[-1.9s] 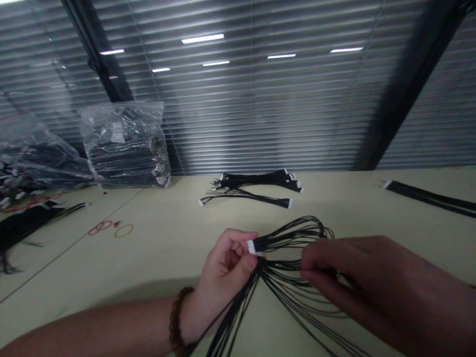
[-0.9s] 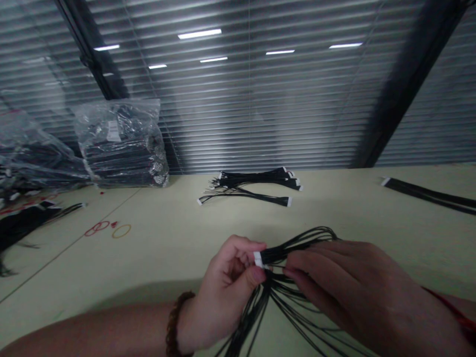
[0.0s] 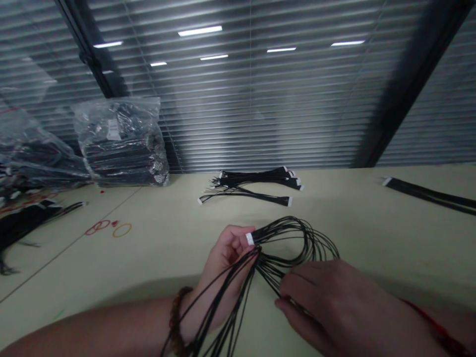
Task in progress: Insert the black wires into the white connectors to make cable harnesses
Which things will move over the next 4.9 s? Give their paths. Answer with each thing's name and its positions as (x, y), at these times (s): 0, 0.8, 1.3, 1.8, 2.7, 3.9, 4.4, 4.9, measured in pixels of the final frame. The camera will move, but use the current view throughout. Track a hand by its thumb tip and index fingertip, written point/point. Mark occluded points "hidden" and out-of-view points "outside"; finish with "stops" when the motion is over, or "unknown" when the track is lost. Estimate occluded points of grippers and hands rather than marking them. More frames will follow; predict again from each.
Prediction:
black wire harness with white connectors: (271, 250) (271, 248) (271, 249) (275, 252) (277, 261) (266, 248) (264, 248) (272, 250)
left hand: (260, 250)/(251, 235) (258, 250)/(253, 235) (257, 247)/(250, 232) (256, 250)/(254, 237) (266, 269)/(268, 253) (252, 250)/(248, 232) (254, 245)/(247, 230) (252, 248)/(249, 235)
right hand: (289, 295)/(294, 311) (290, 286)/(288, 296) (335, 195)/(324, 220) (359, 194)/(351, 227) (297, 267)/(292, 276) (273, 276)/(292, 297) (327, 220)/(311, 245) (317, 262)/(327, 276)

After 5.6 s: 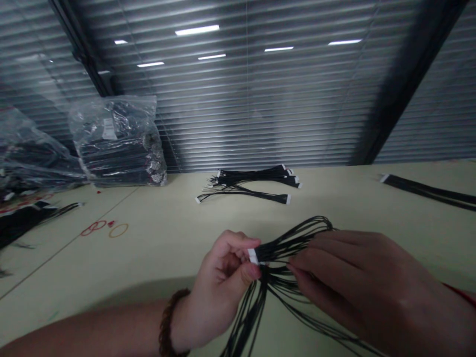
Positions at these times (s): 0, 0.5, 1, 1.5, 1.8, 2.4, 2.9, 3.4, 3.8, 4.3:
black wire harness with white connectors: (274, 258) (274, 260) (275, 264) (274, 261) (274, 262) (267, 249) (267, 250) (272, 252) (272, 255) (272, 256)
left hand: (259, 265)/(259, 248) (263, 267)/(264, 251) (265, 273)/(269, 257) (262, 268)/(264, 252) (265, 272)/(267, 254) (260, 245)/(252, 233) (254, 246)/(249, 232) (253, 246)/(251, 232) (257, 256)/(255, 242) (258, 260)/(256, 245)
right hand: (298, 270)/(303, 284) (298, 274)/(296, 286) (293, 277)/(297, 294) (295, 275)/(293, 289) (294, 279)/(292, 292) (304, 286)/(311, 301) (280, 273)/(291, 292) (387, 154)/(367, 202) (316, 264)/(322, 279) (314, 269)/(320, 282)

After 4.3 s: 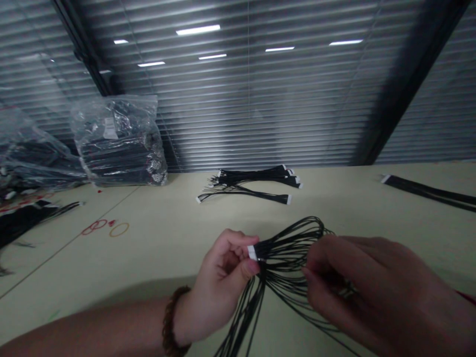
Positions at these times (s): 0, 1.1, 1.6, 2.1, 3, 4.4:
black wire harness with white connectors: (273, 256) (274, 257) (275, 264) (256, 239) (267, 249) (273, 260)
left hand: (260, 260)/(258, 245) (260, 264)/(263, 250) (266, 273)/(268, 256) (249, 232)/(246, 227) (255, 248)/(249, 233) (255, 265)/(256, 249)
right hand: (315, 269)/(321, 282) (306, 273)/(323, 299) (292, 272)/(292, 288) (314, 277)/(316, 289) (303, 275)/(290, 283) (315, 277)/(314, 288)

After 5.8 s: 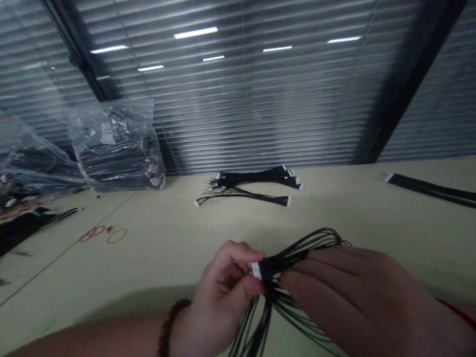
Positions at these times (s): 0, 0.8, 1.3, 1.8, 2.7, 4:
black wire harness with white connectors: (274, 270) (268, 264) (249, 243) (268, 272) (277, 291) (298, 298)
left hand: (265, 280)/(268, 266) (255, 269)/(255, 255) (231, 242)/(223, 223) (246, 274)/(246, 256) (258, 300)/(268, 281) (276, 297)/(286, 281)
right hand: (308, 302)/(288, 294) (326, 295)/(288, 282) (324, 329)/outside (355, 262)/(350, 278) (322, 309)/(316, 321) (298, 319)/(296, 290)

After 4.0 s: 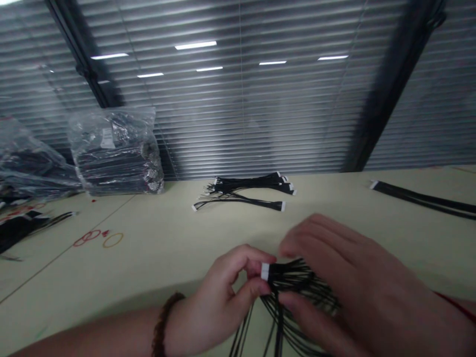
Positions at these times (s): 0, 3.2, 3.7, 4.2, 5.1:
black wire harness with wide white connector and loose ends: hidden (351, 117) (339, 120) (319, 110) (377, 146)
right hand: (279, 290)/(278, 269) (422, 22)/(427, 35) (423, 14)/(429, 25) unknown

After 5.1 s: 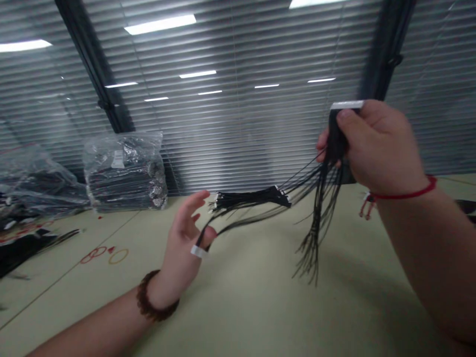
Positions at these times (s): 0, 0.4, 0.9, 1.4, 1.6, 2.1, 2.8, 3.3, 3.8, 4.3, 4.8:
black wire harness with wide white connector and loose ends: (321, 178) (302, 179) (283, 201) (267, 220) (269, 221) (269, 219) (270, 218) (268, 218) (268, 219) (261, 212) (272, 212)
left hand: (217, 222)/(208, 197) (162, 180)/(175, 180) (252, 247)/(271, 255) (266, 220)/(271, 212) (266, 213)/(265, 203) (267, 216)/(268, 211) (258, 214)/(266, 200) (259, 221)/(270, 197) (257, 231)/(261, 188) (259, 220)/(229, 171) (238, 195)/(244, 172)

